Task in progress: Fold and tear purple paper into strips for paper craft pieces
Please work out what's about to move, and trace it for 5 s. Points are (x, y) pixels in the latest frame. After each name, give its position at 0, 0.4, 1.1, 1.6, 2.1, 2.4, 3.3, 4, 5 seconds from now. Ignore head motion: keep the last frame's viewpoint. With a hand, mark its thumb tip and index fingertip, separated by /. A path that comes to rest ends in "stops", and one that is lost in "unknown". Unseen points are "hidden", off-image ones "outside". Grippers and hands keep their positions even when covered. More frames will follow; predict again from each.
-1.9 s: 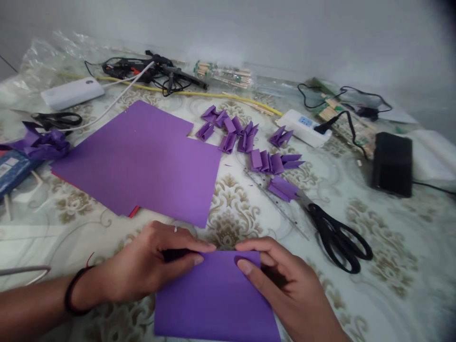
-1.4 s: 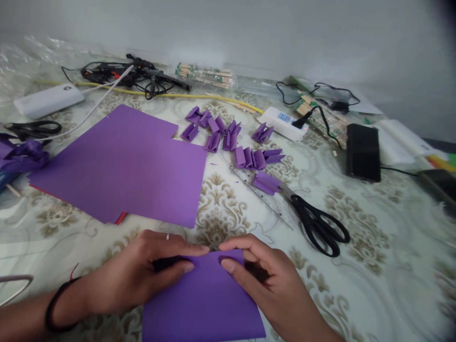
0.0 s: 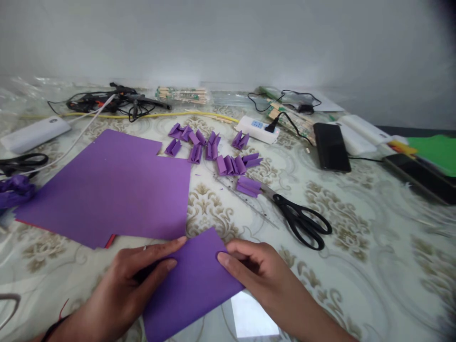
small purple paper sheet: (191, 283) (185, 270) (181, 264) (162, 261) (165, 263) (165, 261) (168, 270) (167, 267) (170, 276)
left hand: (173, 263)/(185, 240) (168, 252)/(178, 229) (162, 245)/(168, 222) (141, 246)/(143, 217) (144, 245)/(147, 220) (144, 245)/(144, 219) (145, 252)/(149, 228) (145, 246)/(151, 223) (146, 248)/(151, 224)
right hand: (214, 252)/(232, 279) (215, 246)/(224, 276) (220, 239)/(221, 281) (200, 229)/(200, 253) (208, 235)/(206, 269) (208, 233)/(204, 271) (207, 232)/(202, 275) (198, 241)/(194, 276) (185, 268)/(198, 325)

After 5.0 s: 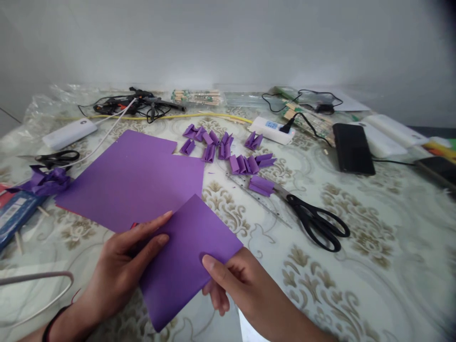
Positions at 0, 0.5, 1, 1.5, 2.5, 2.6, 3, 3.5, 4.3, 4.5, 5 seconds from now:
small purple paper sheet: (187, 259) (189, 260) (191, 260) (191, 260) (191, 251) (191, 250) (192, 250) (193, 234) (192, 233) (191, 248) (193, 268)
left hand: (165, 234)/(170, 213) (167, 235)/(172, 216) (168, 237)/(172, 217) (169, 238)/(173, 217) (165, 236)/(167, 214) (163, 236)/(165, 214) (163, 237)/(166, 216) (161, 236)/(162, 210) (169, 238)/(164, 231) (169, 235)/(149, 260) (169, 237)/(172, 218)
right hand: (202, 253)/(212, 305) (201, 264)/(221, 309) (193, 278)/(202, 318) (186, 280)/(181, 323) (165, 309)/(175, 335) (160, 318)/(176, 341) (169, 302)/(168, 330) (192, 265)/(190, 298) (210, 240)/(234, 265) stops

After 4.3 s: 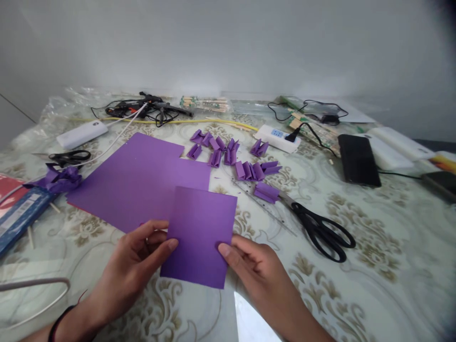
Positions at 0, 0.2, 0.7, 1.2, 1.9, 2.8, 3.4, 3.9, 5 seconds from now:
small purple paper sheet: (199, 236) (198, 250) (200, 270) (207, 281) (212, 298) (212, 310) (207, 327) (165, 240) (200, 264)
left hand: (177, 239)/(172, 232) (178, 236)/(157, 260) (177, 238)/(180, 220) (185, 243)/(192, 236) (192, 262)/(204, 241) (194, 268)/(206, 250) (195, 272)/(194, 283) (149, 204)/(146, 204) (174, 256)/(186, 229)
right hand: (217, 243)/(240, 269) (217, 243)/(240, 270) (218, 242)/(239, 271) (215, 247)/(237, 274) (216, 245)/(237, 272) (217, 243)/(222, 271) (201, 275)/(213, 301) (214, 252)/(222, 271) (229, 243)/(243, 267)

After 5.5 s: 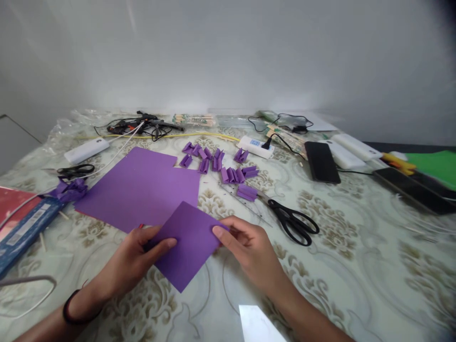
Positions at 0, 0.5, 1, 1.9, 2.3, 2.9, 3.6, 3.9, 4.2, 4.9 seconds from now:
small purple paper sheet: (185, 244) (186, 247) (198, 268) (174, 263) (191, 267) (191, 285) (181, 281) (175, 260) (183, 272) (181, 303)
left hand: (177, 242)/(169, 259) (183, 251)/(180, 266) (182, 256)/(176, 264) (160, 223)/(156, 231) (172, 232)/(168, 243) (186, 254)/(187, 259) (180, 251)/(179, 260) (171, 234)/(170, 242) (178, 242)/(177, 250) (180, 265)/(182, 272)
right hand: (211, 228)/(210, 237) (211, 225)/(214, 246) (206, 233)/(207, 244) (214, 242)/(218, 250) (208, 235)/(207, 239) (198, 255)/(196, 262) (210, 256)/(208, 262) (222, 234)/(222, 237) (202, 246)/(202, 251) (198, 265)/(198, 277)

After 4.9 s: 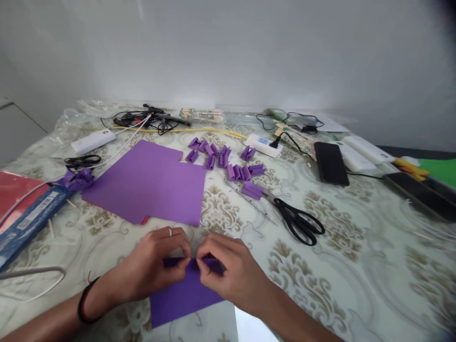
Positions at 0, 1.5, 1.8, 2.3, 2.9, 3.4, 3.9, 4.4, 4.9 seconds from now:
small purple paper sheet: (187, 292) (186, 280) (183, 296) (173, 246) (183, 284) (196, 269) (201, 253) (190, 270) (181, 227)
left hand: (186, 256)/(188, 263) (179, 245)/(181, 254) (182, 257)/(187, 265) (163, 226)/(168, 230) (186, 252)/(189, 256) (173, 246)/(176, 253) (168, 222)/(174, 210) (182, 241)/(191, 240) (163, 211)/(165, 211)
right hand: (204, 257)/(204, 268) (202, 249)/(203, 255) (198, 260)/(198, 267) (223, 235)/(222, 240) (200, 257)/(202, 265) (214, 248)/(216, 258) (218, 240)/(220, 246) (215, 246)/(216, 250) (230, 217)/(233, 223)

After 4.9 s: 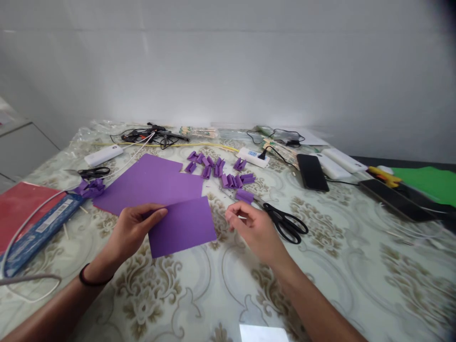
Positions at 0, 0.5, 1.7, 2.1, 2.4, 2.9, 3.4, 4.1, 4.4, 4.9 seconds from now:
small purple paper sheet: (182, 226) (180, 230) (206, 267) (202, 265) (201, 261) (200, 259) (197, 253) (181, 287) (178, 294) (186, 288)
right hand: (224, 216)/(226, 221) (211, 223)/(218, 233) (210, 225)/(212, 229) (208, 233)/(209, 227) (212, 231)/(215, 234) (211, 234)/(212, 236) (213, 233)/(216, 236) (199, 247)/(199, 253) (195, 258)/(196, 261) (203, 254)/(205, 257)

